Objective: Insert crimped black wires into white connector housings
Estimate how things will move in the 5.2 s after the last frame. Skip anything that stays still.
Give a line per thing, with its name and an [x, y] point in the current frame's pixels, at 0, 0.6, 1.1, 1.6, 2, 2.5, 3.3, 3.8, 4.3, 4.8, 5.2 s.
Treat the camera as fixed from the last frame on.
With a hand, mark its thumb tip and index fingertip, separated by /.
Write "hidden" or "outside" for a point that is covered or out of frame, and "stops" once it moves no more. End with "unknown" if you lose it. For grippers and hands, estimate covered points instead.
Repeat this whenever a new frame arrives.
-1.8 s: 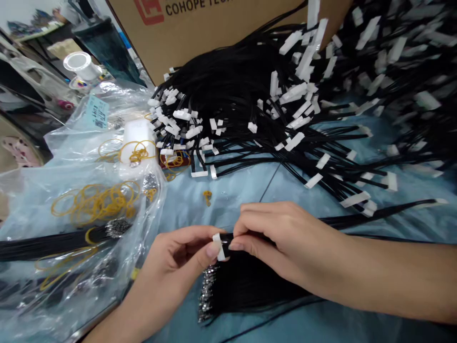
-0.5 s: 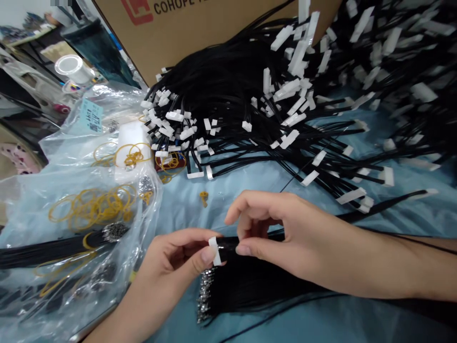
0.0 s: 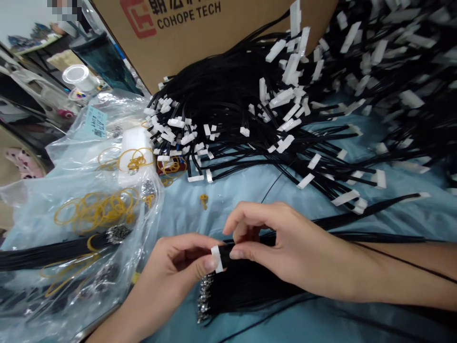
black wire harness with white connectors: [225, 255] [227, 264] [241, 251] [262, 208] [249, 208] [264, 205] [293, 205] [289, 206] [292, 205] [294, 205] [295, 203]
crimped black wire: hidden hidden hidden hidden hidden [234, 262] [230, 246] [235, 256] [234, 258] [231, 259] [229, 257]
left hand: [226, 254]/[227, 250] [229, 265]/[228, 267] [200, 247]/[205, 244] [169, 241]/[171, 236] [198, 248]/[208, 221] [199, 242]/[206, 237] [213, 256]/[210, 237] [216, 252]/[215, 235] [218, 256]/[217, 240] stops
right hand: [235, 247]/[227, 242] [236, 258]/[236, 263] [243, 267]/[244, 243] [340, 184]/[346, 174] [263, 273]/[268, 257] [245, 258]/[242, 269] [240, 246]/[245, 259] [248, 256]/[253, 268] [246, 257]/[254, 269] [243, 256]/[251, 268] [239, 255]/[248, 269]

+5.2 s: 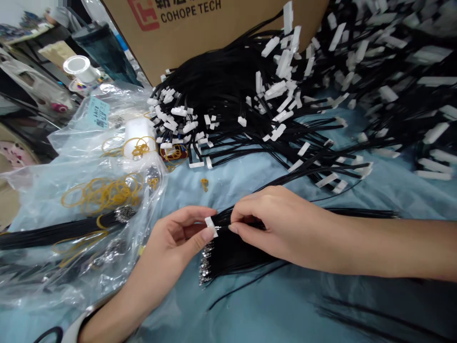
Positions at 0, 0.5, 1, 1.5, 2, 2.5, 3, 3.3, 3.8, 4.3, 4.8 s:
black wire harness with white connectors: [283, 179] [281, 180] [280, 179] [280, 182] [275, 180] [269, 182] stops
crimped black wire: hidden hidden hidden hidden hidden [233, 230] [235, 224] [234, 215] stops
left hand: [217, 226]/[215, 214] [220, 227]/[216, 214] [223, 229]/[217, 217] [225, 233]/[218, 219] [216, 216]/[214, 205] [214, 213]/[211, 201] [212, 214]/[209, 202] [214, 215]/[210, 203] [214, 218]/[211, 205] stops
right hand: [235, 224]/[243, 236] [236, 222]/[247, 236] [236, 221]/[250, 237] [234, 230]/[241, 238] [257, 240]/[250, 249] [263, 241]/[248, 246] [246, 217]/[256, 230] [245, 210]/[255, 227] [245, 208]/[251, 224] [243, 209]/[252, 223] [243, 207]/[250, 220]

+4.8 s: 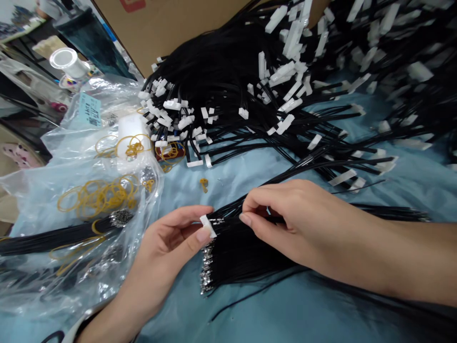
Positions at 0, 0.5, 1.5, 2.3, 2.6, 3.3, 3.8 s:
black wire harness with white connectors: [275, 180] [276, 180] [284, 180] stops
left hand: [213, 226]/[209, 211] [214, 230]/[212, 214] stops
right hand: [246, 213]/[255, 227] [246, 216]/[255, 230] [252, 219]/[259, 234] [247, 216]/[259, 235] [247, 221]/[260, 236] [243, 222]/[260, 238] [240, 222]/[261, 238]

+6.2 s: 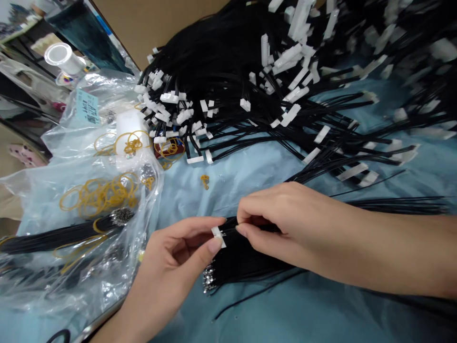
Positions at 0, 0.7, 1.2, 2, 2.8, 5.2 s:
left hand: [226, 235]/[227, 221] [222, 235]/[221, 220] [223, 235]/[221, 219] [225, 236]/[225, 220] [228, 239]/[232, 221] [209, 254]/[198, 257]
right hand: [244, 225]/[259, 238] [241, 222]/[260, 239] [239, 226]/[259, 240] [243, 226]/[256, 241] [235, 228]/[249, 241] unknown

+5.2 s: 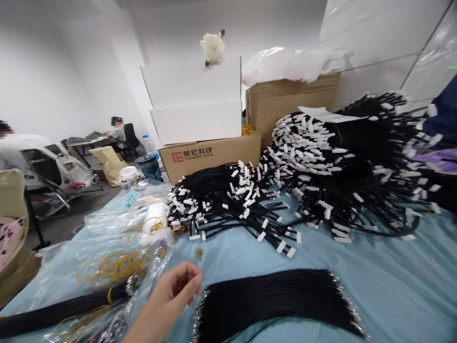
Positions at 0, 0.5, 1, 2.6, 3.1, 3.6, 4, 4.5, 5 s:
black wire harness with white connectors: hidden hidden [199, 183] [195, 154] [196, 225] [233, 254] [233, 232] [233, 230] [232, 235]
left hand: [210, 274]/[202, 288] [198, 266]/[198, 296] [202, 279]/[205, 309] unknown

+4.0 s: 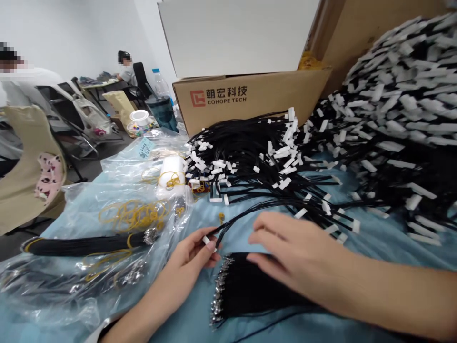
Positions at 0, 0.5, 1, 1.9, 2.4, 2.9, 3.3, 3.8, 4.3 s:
black wire harness with white connectors: [268, 202] [266, 199] [265, 206] [234, 223] [236, 225] [237, 227] [236, 227] [236, 233] [234, 237]
crimped black wire: hidden [241, 254] [239, 254] [234, 233] [237, 238] [236, 244] [237, 243] [239, 238] [237, 242]
left hand: [221, 237]/[221, 228] [214, 231]/[207, 221] [212, 231]/[207, 226] [216, 236]/[213, 232] [218, 238]/[216, 235] [218, 238]/[217, 237] [219, 239]/[217, 236] [224, 244]/[221, 241] [226, 249]/[225, 245]
right hand: [254, 250]/[256, 246] [244, 260]/[251, 268] [246, 253]/[246, 260] [240, 229]/[244, 246] [245, 234]/[254, 250] [246, 241]/[252, 256] [245, 238]/[250, 253] [245, 234]/[258, 248] [242, 239]/[253, 251]

